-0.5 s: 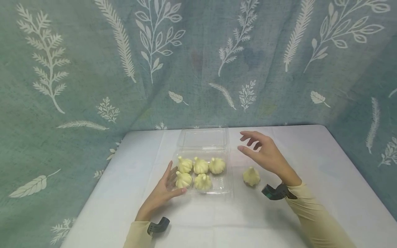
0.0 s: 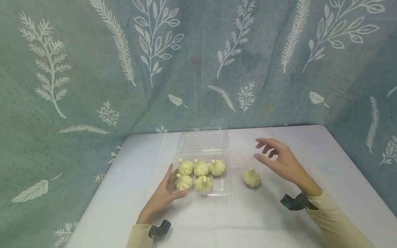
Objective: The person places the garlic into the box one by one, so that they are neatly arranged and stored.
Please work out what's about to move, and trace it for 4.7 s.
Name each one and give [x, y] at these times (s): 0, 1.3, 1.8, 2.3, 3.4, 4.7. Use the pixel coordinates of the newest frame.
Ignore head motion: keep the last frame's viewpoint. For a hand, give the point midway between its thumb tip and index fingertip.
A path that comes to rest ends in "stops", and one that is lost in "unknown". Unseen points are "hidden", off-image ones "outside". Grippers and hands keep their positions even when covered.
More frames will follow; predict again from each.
white garlic bulb: [252, 178] [252, 178] [252, 179] [252, 178] [251, 177] [239, 164]
right hand: [247, 148] [249, 173] [248, 175] [246, 178] [246, 177] [235, 165]

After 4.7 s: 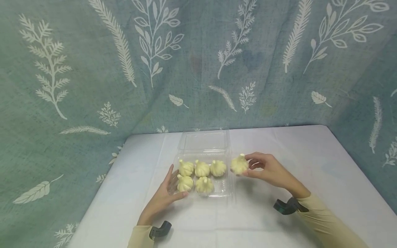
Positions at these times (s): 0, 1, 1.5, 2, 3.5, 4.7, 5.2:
white garlic bulb: [239, 165] [228, 168] [223, 171] [221, 174] [218, 181] stops
right hand: [236, 166] [224, 169] [220, 173] [217, 176] [212, 183] [216, 173] [223, 151]

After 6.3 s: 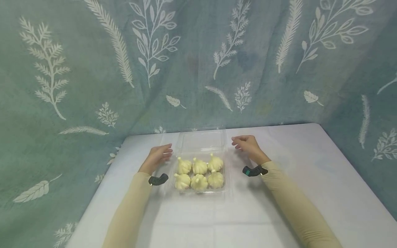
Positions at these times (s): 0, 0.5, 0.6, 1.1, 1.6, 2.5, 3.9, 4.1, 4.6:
clear plastic box with hinged lid: [200, 165] [200, 165] [200, 164] [200, 163] [199, 162] [198, 162] [198, 173] stops
left hand: [164, 146] [168, 146] [168, 146] [169, 146] [167, 146] [166, 149] [161, 156] [163, 157] [163, 160]
right hand: [225, 139] [218, 143] [217, 144] [217, 142] [216, 142] [217, 145] [219, 153] [219, 155] [219, 160]

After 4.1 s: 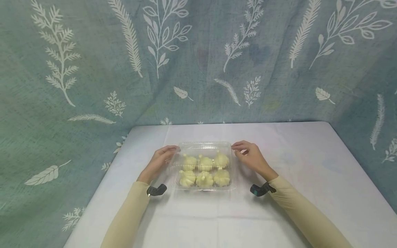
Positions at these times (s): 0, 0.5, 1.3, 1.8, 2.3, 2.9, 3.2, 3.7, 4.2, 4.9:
left hand: [169, 149] [170, 152] [166, 170] [166, 179] [167, 183] [167, 187] [166, 187] [166, 187] [165, 187] [156, 183]
right hand: [226, 150] [226, 154] [227, 162] [227, 166] [226, 173] [225, 189] [224, 190] [223, 192] [222, 191] [232, 185]

